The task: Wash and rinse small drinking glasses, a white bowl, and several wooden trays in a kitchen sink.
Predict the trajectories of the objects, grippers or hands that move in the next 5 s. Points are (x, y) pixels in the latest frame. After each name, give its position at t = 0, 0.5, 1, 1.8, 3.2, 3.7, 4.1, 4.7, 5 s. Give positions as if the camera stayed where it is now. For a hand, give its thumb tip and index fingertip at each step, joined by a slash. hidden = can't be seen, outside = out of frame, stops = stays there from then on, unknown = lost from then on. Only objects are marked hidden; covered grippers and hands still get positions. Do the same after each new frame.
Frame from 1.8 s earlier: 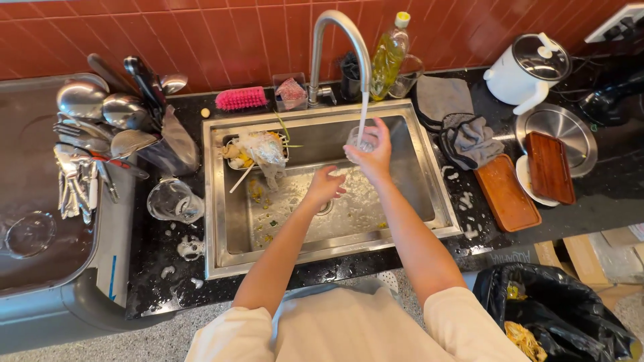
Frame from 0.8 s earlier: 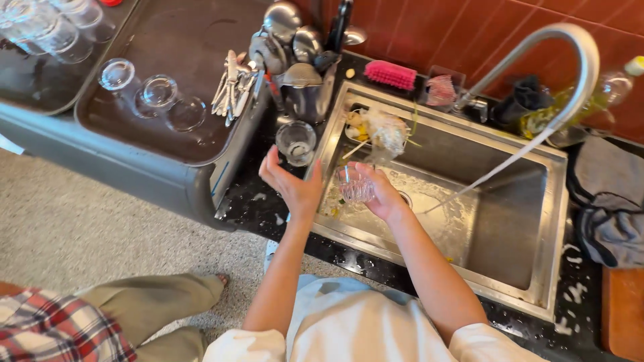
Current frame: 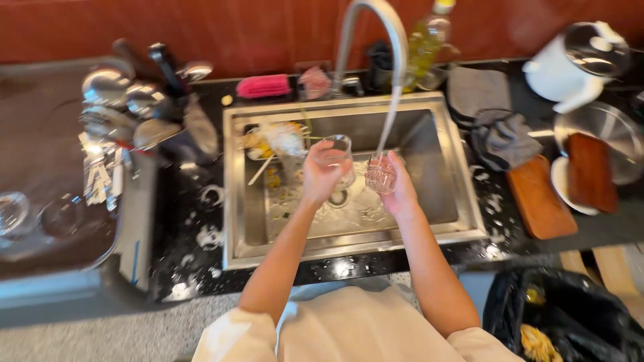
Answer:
small ribbed drinking glass: (380, 174) (432, 187) (425, 190) (424, 190) (422, 187) (423, 188) (426, 186) (418, 171) (427, 164)
small smooth drinking glass: (334, 154) (387, 138) (388, 139) (357, 178) (382, 149) (384, 135) (374, 143) (344, 182) (379, 155)
left hand: (348, 163)/(331, 144) (393, 121)/(398, 129) (399, 153)/(385, 126) (376, 181)/(365, 172) (393, 144)/(382, 134) (395, 143)/(380, 124) (391, 158)/(377, 134) (368, 181)/(360, 164) (387, 142)/(387, 150)
right hand: (393, 153)/(378, 157) (451, 169)/(436, 171) (439, 174)/(429, 173) (439, 175)/(427, 174) (436, 172)/(428, 170) (435, 176)/(428, 173) (437, 170)/(429, 167) (402, 169)/(422, 150) (447, 145)/(425, 150)

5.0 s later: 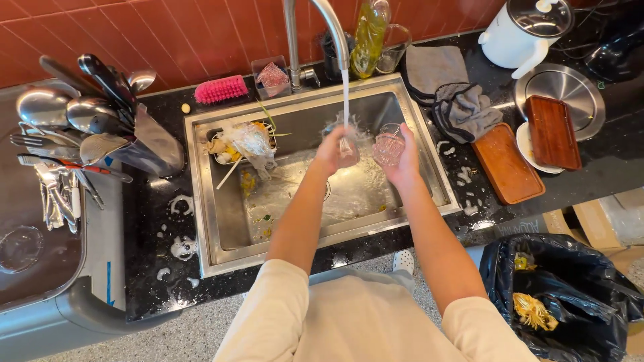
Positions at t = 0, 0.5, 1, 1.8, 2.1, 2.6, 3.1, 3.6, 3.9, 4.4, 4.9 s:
small ribbed drinking glass: (388, 146) (342, 147) (364, 165) (382, 151) (381, 173) (409, 170) (253, 236) (84, 356) outside outside outside
small smooth drinking glass: (343, 144) (311, 145) (318, 99) (323, 99) (313, 182) (324, 167) (195, 311) outside outside outside outside
left hand: (348, 130)/(351, 138) (322, 135)/(320, 132) (328, 80)/(330, 81) (336, 87)/(328, 75) (318, 183)/(310, 168) (331, 177)/(313, 160) (141, 334)/(160, 307) outside outside outside outside
right hand: (404, 124)/(385, 133) (335, 140)/(342, 130) (354, 175)/(365, 157) (369, 160)/(380, 137) (376, 153)/(369, 164) (410, 140)/(393, 158) (251, 229)/(236, 208) outside/(78, 331) outside outside outside

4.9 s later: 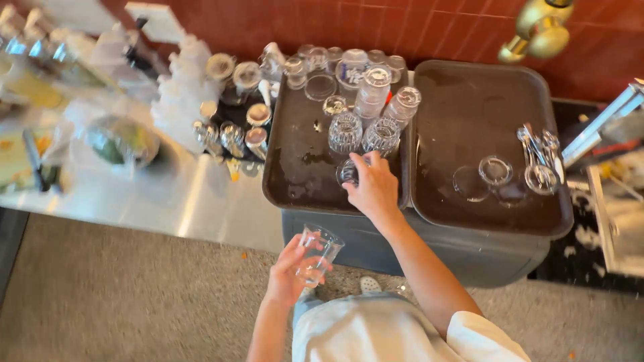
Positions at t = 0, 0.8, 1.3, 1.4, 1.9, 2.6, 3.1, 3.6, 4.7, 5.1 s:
small smooth drinking glass: (317, 253) (437, 189) (432, 182) (437, 183) (429, 181) (429, 181) hidden hidden hidden hidden
left hand: (297, 247)/(314, 236) (447, 196)/(438, 170) (449, 199)/(451, 160) (453, 205)/(457, 154) (486, 337)/(491, 325) outside outside outside outside outside
right hand: (345, 187)/(351, 156) (433, 240)/(444, 232) (479, 257)/(486, 248) (481, 261)/(489, 250) (514, 329)/(519, 329) outside outside outside outside outside

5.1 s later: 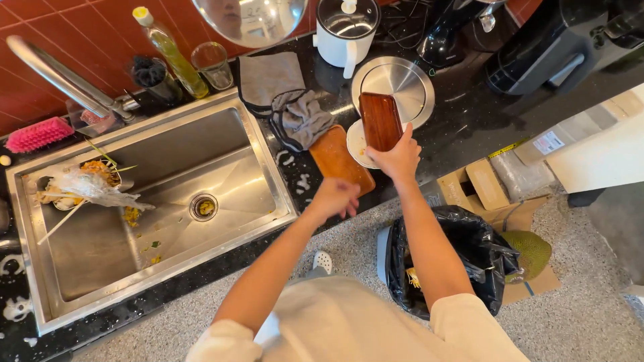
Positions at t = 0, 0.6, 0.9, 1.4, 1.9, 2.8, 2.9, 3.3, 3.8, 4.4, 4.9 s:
dark brown wooden tray: (381, 123) (391, 124) (391, 125) (365, 151) stops
shallow white bowl: (364, 144) (373, 142) (368, 149) (312, 191) (221, 201) (213, 171) (214, 167) (201, 166) (202, 169) (203, 168) (216, 173)
pink scrubbing sponge: (97, 119) (97, 119) (97, 119) (97, 119) (97, 119) (97, 119) (97, 119) (97, 119) (98, 113) (110, 99) (166, 125)
steel faucet handle: (129, 103) (129, 103) (129, 103) (129, 103) (129, 103) (142, 109) (143, 109) (134, 106) stops
left hand: (357, 187)/(357, 194) (358, 150)/(357, 161) (354, 156)/(356, 160) (294, 205)/(299, 207) (206, 215)/(214, 218) (159, 110)/(156, 99) (159, 114)/(156, 104) (154, 150)/(157, 141) (96, 125)/(96, 124) (109, 106)/(100, 101) (165, 125)/(160, 126)
right hand: (368, 151)/(412, 122) (405, 147)/(431, 130) (404, 149)/(428, 131) (364, 182)/(390, 146) (263, 181)/(245, 177) (240, 161)/(230, 157) (240, 158)/(231, 153) (223, 153)/(216, 153) (217, 170)/(216, 163) (218, 166)/(218, 161) (233, 169)/(233, 166)

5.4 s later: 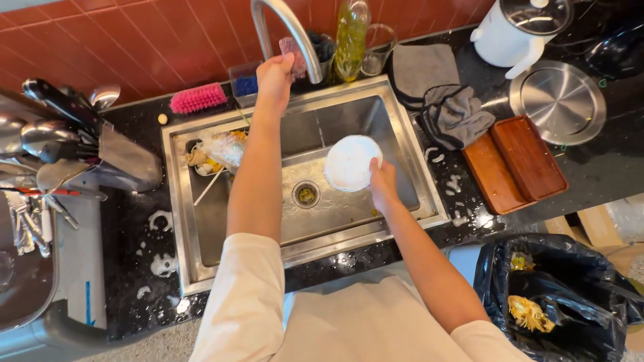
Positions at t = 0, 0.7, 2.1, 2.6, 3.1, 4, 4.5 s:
shallow white bowl: (353, 163) (347, 166) (344, 157) (334, 158) (341, 165) (338, 175) (331, 174)
pink scrubbing sponge: (293, 56) (326, 164) (294, 164) (301, 168) (302, 173) (312, 180) (302, 164)
left hand: (290, 58)/(294, 60) (329, 170)/(339, 163) (291, 170)/(290, 165) (312, 170)/(307, 170) (309, 174)/(306, 156) (315, 181)/(314, 182) (315, 168)/(315, 163)
right hand: (374, 158)/(367, 159) (368, 161)/(355, 161) (367, 156)/(360, 148) (357, 158)/(353, 148) (362, 164)/(359, 154) (360, 174)/(358, 164) (347, 157)/(347, 147)

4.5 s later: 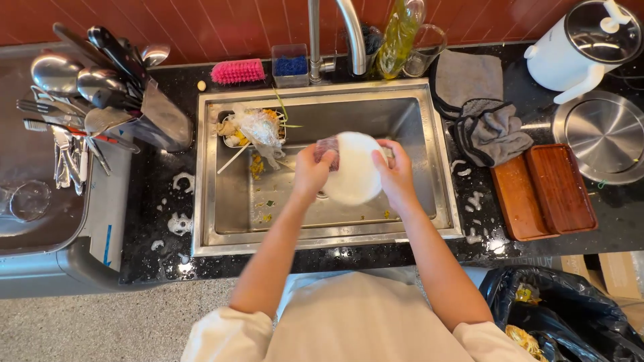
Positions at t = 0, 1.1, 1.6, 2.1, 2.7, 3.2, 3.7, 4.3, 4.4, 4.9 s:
shallow white bowl: (353, 168) (360, 187) (378, 172) (384, 175) (378, 164) (389, 177) (379, 167) (373, 173) (377, 176) (381, 159)
pink scrubbing sponge: (327, 153) (355, 156) (371, 163) (379, 163) (352, 158) (385, 198) (394, 189) (392, 160) (392, 155) (386, 174)
left hand: (339, 159)/(340, 154) (358, 156)/(355, 155) (378, 171)/(359, 137) (388, 173)/(383, 132) (361, 163)/(345, 139) (370, 201)/(386, 173) (390, 200)/(396, 170) (390, 191)/(401, 158) (387, 171)/(392, 141) (391, 199)/(375, 153)
right hand: (373, 153)/(374, 143) (378, 168)/(374, 159) (401, 161)/(396, 156) (413, 162)/(400, 161) (406, 162)/(396, 152) (434, 164)/(386, 146) (421, 154)/(378, 132) (416, 159)/(376, 134) (418, 158)/(381, 133) (420, 142)/(380, 120)

